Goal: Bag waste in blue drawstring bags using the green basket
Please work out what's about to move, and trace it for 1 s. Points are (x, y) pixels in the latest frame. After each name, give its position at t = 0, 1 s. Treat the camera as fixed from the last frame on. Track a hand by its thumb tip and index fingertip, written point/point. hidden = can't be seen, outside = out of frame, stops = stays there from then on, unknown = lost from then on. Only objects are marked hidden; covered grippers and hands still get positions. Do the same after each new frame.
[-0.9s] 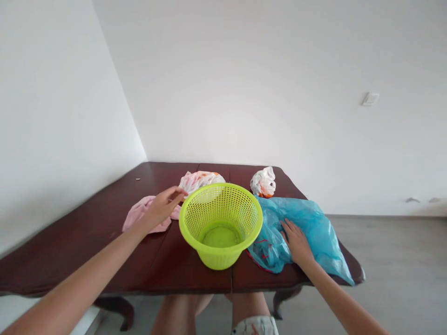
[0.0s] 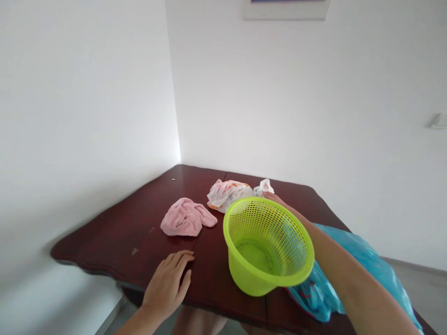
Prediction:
blue drawstring bag: (342, 270) (323, 248)
small knotted white plastic bag: (263, 190) (272, 193)
left hand: (189, 270)/(195, 262) outside
right hand: (261, 191)/(262, 193) (367, 230)/(345, 227)

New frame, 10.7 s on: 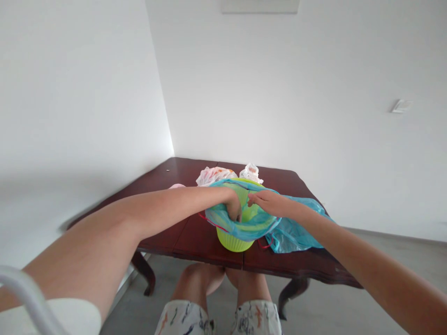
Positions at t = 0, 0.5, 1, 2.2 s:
blue drawstring bag: (241, 216) (246, 208) (247, 208) (235, 203)
right hand: (247, 196)/(247, 209) (262, 191)/(259, 184) (257, 188)/(259, 187) (256, 230)/(253, 234)

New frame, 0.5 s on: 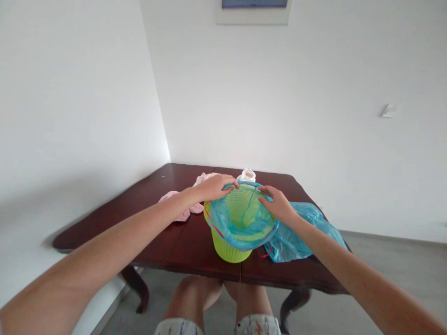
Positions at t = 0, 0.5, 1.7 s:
blue drawstring bag: (243, 216) (244, 215) (232, 210)
left hand: (234, 189)/(239, 190) (223, 188)/(232, 186) (199, 219)/(202, 224)
right hand: (259, 198)/(257, 191) (255, 195)/(256, 193) (254, 240)/(251, 244)

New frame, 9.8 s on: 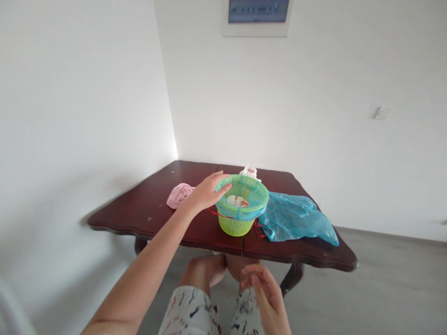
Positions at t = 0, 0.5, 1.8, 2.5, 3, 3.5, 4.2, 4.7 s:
blue drawstring bag: (244, 197) (238, 197) (240, 193) (239, 186) (239, 185) (239, 191) (239, 198) (244, 193)
left hand: (229, 185)/(228, 174) (217, 215)/(221, 209) (229, 186)/(221, 194) (219, 156)/(214, 159) (238, 148)/(231, 149) (253, 182)/(254, 176) (256, 180)/(252, 184) (244, 159)/(243, 168)
right hand: (256, 276)/(247, 271) (260, 224)/(260, 212) (270, 197)/(274, 206) (274, 175)/(271, 177) unknown

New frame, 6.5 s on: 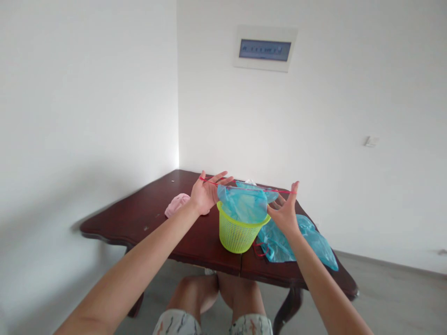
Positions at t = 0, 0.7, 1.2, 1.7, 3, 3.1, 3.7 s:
blue drawstring bag: (246, 203) (250, 197) (248, 211) (248, 229) (240, 215) (240, 214) (240, 228)
left hand: (207, 170)/(227, 173) (213, 166)/(212, 158) (251, 180)/(244, 163) (266, 205)/(272, 207) (239, 187)/(248, 196) (237, 185)/(246, 195) (250, 202)/(261, 202)
right hand: (261, 203)/(298, 182) (297, 186)/(313, 176) (276, 182)/(284, 164) (249, 207)/(236, 190) (253, 219)/(250, 221) (241, 229)/(238, 233) (242, 215)/(238, 221)

